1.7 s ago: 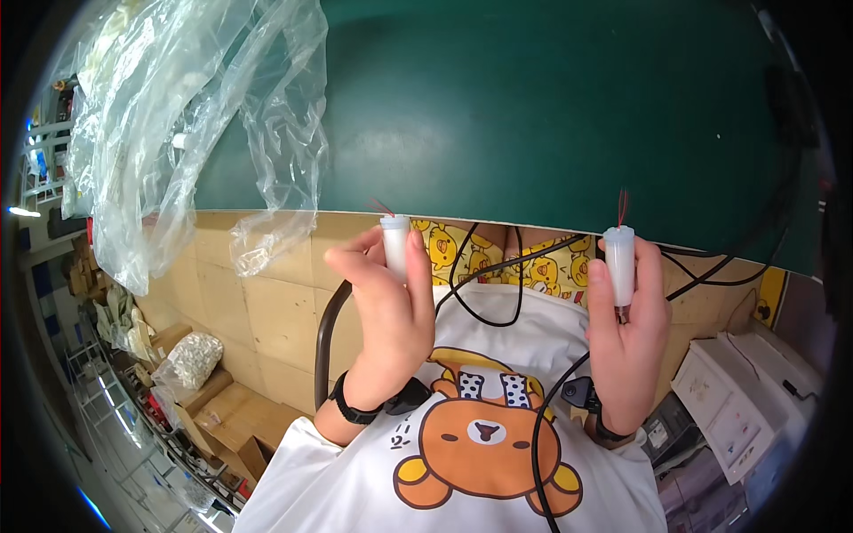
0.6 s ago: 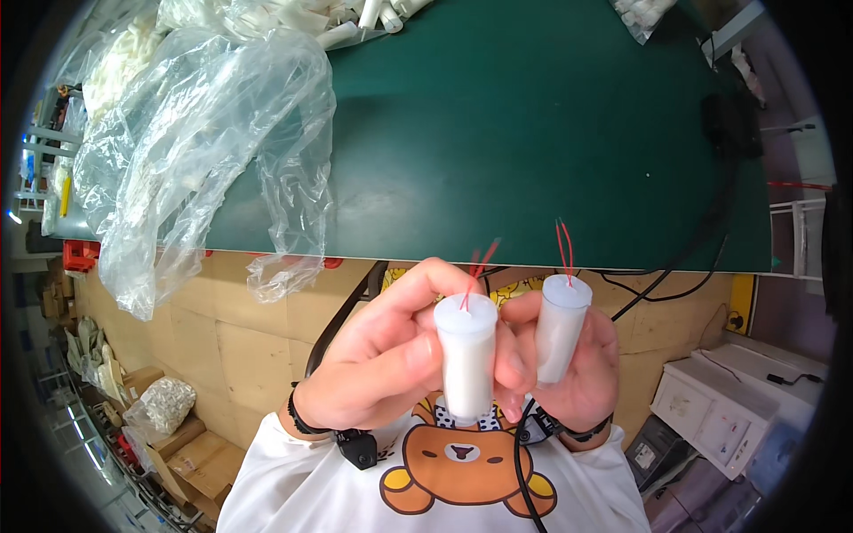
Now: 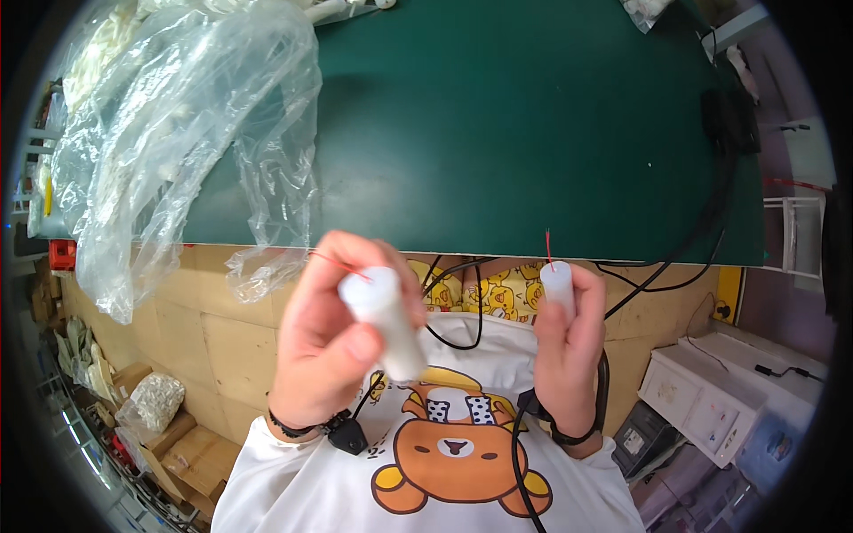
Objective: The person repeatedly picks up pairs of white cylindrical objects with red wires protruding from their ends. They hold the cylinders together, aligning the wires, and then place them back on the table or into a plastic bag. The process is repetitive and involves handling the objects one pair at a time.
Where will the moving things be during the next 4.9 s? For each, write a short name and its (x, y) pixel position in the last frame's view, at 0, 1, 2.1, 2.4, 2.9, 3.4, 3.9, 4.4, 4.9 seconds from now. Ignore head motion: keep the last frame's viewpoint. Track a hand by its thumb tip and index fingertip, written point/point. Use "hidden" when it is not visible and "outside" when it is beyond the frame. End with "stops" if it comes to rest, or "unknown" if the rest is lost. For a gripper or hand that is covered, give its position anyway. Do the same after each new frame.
white cylinder with red wires: (385, 322) (413, 314) (390, 326) (390, 287) (406, 249) (437, 284) (408, 306) (418, 312) (339, 303)
white cylinder with red wires: (558, 292) (588, 296) (560, 281) (560, 294) (556, 295) (556, 281) (559, 282) (568, 286) (624, 309)
left hand: (366, 339)/(384, 266) (406, 314)/(410, 265) (354, 311)/(408, 263) (347, 281)/(408, 238) (378, 232)/(420, 221) (417, 266)/(445, 242) (385, 290)/(421, 261) (397, 296)/(433, 261) (290, 299)/(350, 238)
right hand: (539, 301)/(554, 270) (587, 308)/(586, 271) (547, 279)/(562, 272) (548, 293)/(563, 286) (540, 290)/(555, 279) (561, 277)/(534, 281) (571, 277)/(538, 283) (594, 271)/(551, 290) (647, 277)/(610, 312)

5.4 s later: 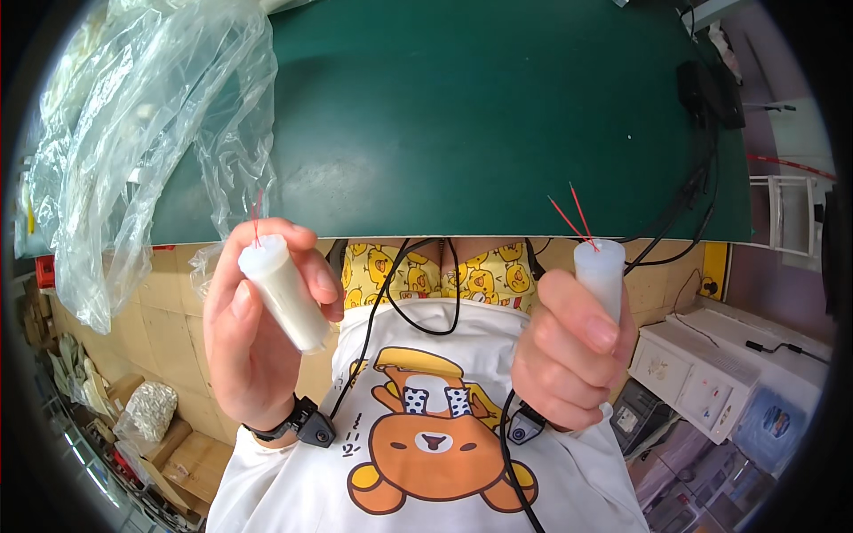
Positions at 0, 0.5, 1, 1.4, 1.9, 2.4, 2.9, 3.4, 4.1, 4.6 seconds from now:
white cylinder with red wires: (284, 293) (305, 297) (368, 332) (348, 353) (256, 372) (299, 267) (303, 267) (298, 280) (280, 314) (295, 451)
white cylinder with red wires: (600, 282) (598, 297) (583, 357) (545, 366) (523, 372) (538, 336) (555, 287) (546, 272) (519, 303) (581, 372)
left hand: (227, 292)/(297, 224) (259, 284)/(320, 233) (330, 331)/(396, 241) (288, 332)/(408, 232) (236, 328)/(339, 237) (299, 270)/(279, 241) (316, 277)/(296, 277) (315, 291)/(288, 284) (246, 317)/(272, 256) (203, 430)/(319, 313)
right hand: (607, 236)/(596, 335) (603, 250)/(579, 371) (636, 334)/(515, 349) (536, 354)/(483, 360) (557, 365)/(472, 362) (564, 312)/(496, 335) (601, 275)/(507, 292) (583, 257)/(504, 276) (548, 316)/(481, 288) (655, 365)/(496, 341)

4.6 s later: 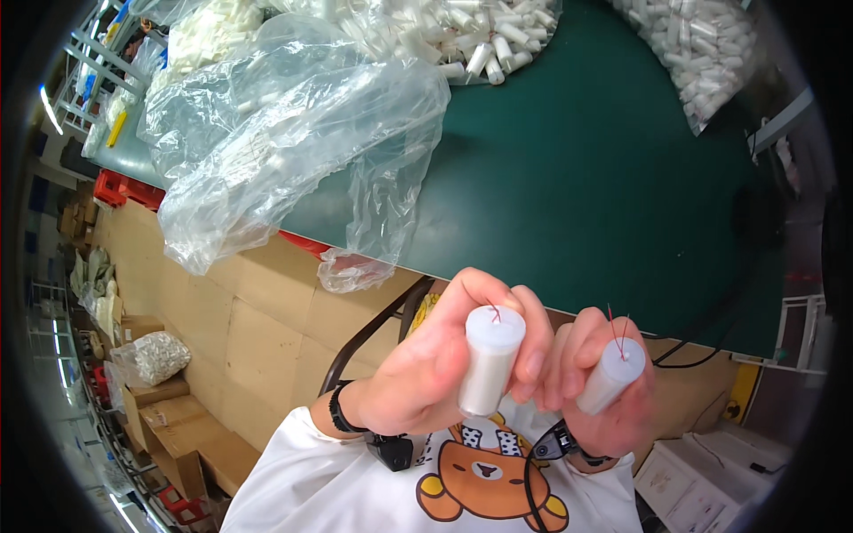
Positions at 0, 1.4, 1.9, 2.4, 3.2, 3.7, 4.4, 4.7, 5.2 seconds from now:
white cylinder with red wires: (489, 360) (480, 359) (484, 380) (494, 382) (503, 362) (504, 354) (494, 331) (502, 333) (509, 328)
white cylinder with red wires: (610, 376) (581, 379) (592, 387) (591, 391) (607, 367) (603, 364) (594, 469) (571, 471) (540, 472)
left hand: (433, 342)/(524, 297) (437, 340)/(508, 322) (482, 431)/(470, 336) (497, 444)/(479, 337) (527, 405)/(498, 315) (516, 391)/(499, 311) (501, 342)/(495, 287) (513, 350)/(493, 288) (538, 357)/(510, 278)
right hand: (651, 378)/(568, 352) (618, 378)/(546, 350) (545, 404)/(605, 356) (543, 405)/(611, 381) (558, 383)/(612, 326) (567, 386)/(609, 322) (549, 481)/(585, 446) (547, 468)/(548, 456) (526, 469)/(537, 437)

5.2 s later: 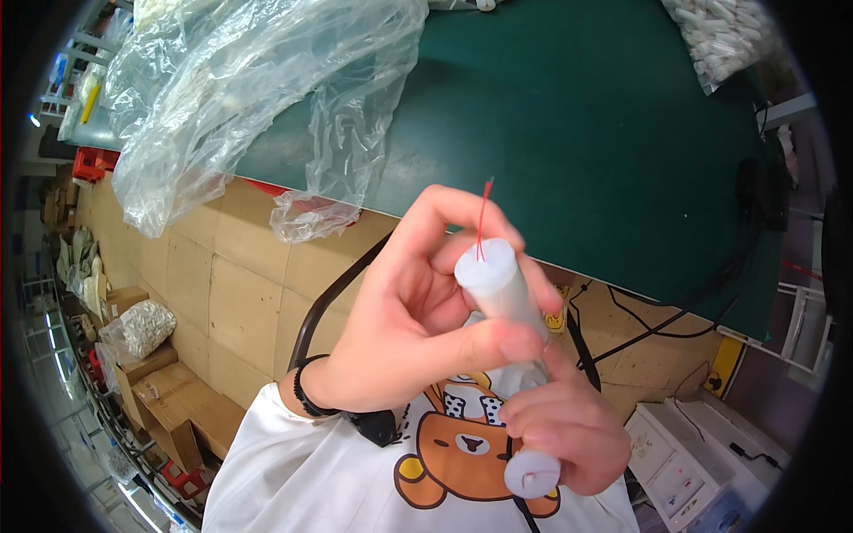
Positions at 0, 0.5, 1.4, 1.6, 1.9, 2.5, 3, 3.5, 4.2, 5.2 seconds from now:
white cylinder with red wires: (501, 294) (520, 282) (517, 293) (477, 276) (487, 316) (463, 297) (459, 295) (449, 306) (454, 290) (468, 292)
white cylinder with red wires: (532, 470) (520, 456) (501, 460) (597, 412) (581, 381) (551, 345) (546, 345) (548, 351) (547, 326) (553, 318)
left hand: (544, 342)/(503, 224) (536, 306)/(516, 224) (548, 333)/(498, 250) (501, 295)/(479, 239) (511, 372)/(500, 286) (528, 361)/(473, 268) (532, 350)/(468, 266) (536, 371)/(449, 270) (545, 360)/(464, 252) (562, 366)/(478, 259)
right hand: (515, 464)/(531, 430) (506, 489)/(527, 419) (486, 484)/(509, 421) (540, 461)/(567, 377) (518, 403)/(590, 334) (536, 514)/(588, 456) (520, 525)/(571, 465) (490, 499)/(586, 463) (508, 515)/(568, 462) (476, 496)/(541, 462)

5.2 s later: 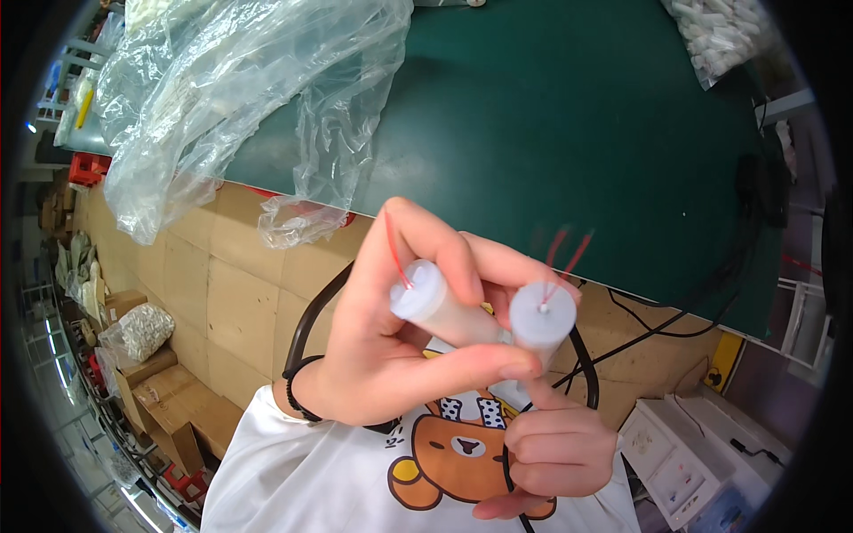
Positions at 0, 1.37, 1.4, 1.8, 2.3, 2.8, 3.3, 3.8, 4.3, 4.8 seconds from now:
white cylinder with red wires: (444, 308) (440, 317) (439, 317) (428, 313) (419, 299) (374, 289) (231, 210) hidden hidden hidden
white cylinder with red wires: (540, 328) (533, 353) (531, 353) (518, 356) (500, 334) (468, 320) (258, 192) hidden hidden hidden
crumpled clear plastic bag: (249, 85) (249, 85) (249, 85) (249, 85) (249, 85) (249, 85) (249, 85) (222, 58) (230, 81) (219, 73)
left hand: (546, 382)/(454, 273) (522, 394)/(468, 297) (521, 390)/(467, 295) (498, 349)/(459, 287) (473, 324)/(451, 285) (433, 304)/(404, 283) (230, 174)/(246, 174) outside/(191, 5) (221, 73)/(256, 61) (168, 43)/(187, 7)
right hand: (465, 505)/(532, 470) (543, 388)/(567, 370) (544, 388)/(566, 370) (530, 391)/(556, 374) (515, 372)/(541, 353) (481, 356)/(507, 338) (500, 337)/(516, 321) (510, 338)/(516, 330) (535, 324)/(536, 322) (594, 302)/(598, 294)

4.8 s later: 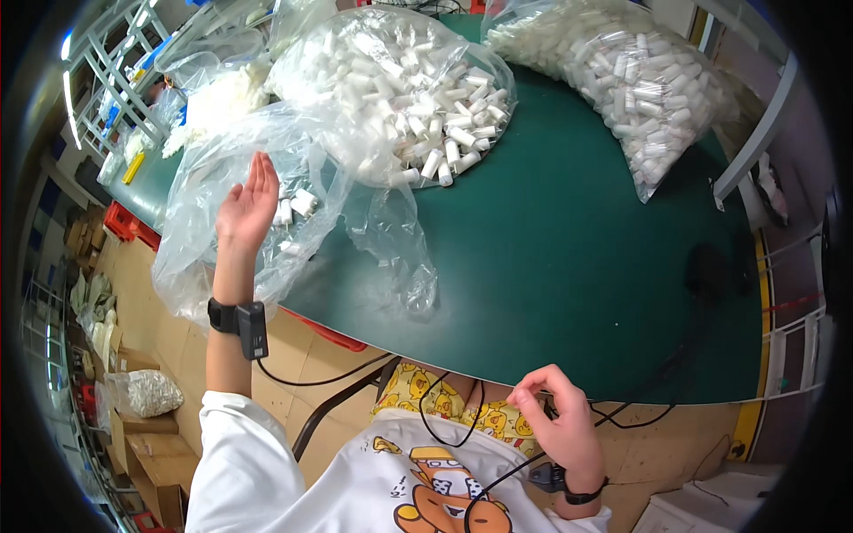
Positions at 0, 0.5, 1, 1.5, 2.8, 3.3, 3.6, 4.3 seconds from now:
white cylinder with red wires: hidden hidden hidden (465, 195) (412, 393) (397, 377) stops
white cylinder with red wires: hidden hidden (472, 150) (541, 188) (570, 371) (578, 347) stops
left hand: (240, 181)/(256, 160) (459, 205)/(449, 199) (468, 162)/(449, 157) (456, 204)/(463, 201) (413, 391)/(428, 398) (406, 382)/(405, 381) (406, 372)/(412, 380) (403, 375)/(409, 380)
right hand: (519, 396)/(524, 391) (489, 195)/(496, 188) (475, 150)/(481, 140) (540, 200)/(547, 190) (551, 381)/(578, 364) (563, 349)/(583, 344) (560, 353)/(582, 347) (565, 346)/(582, 341)

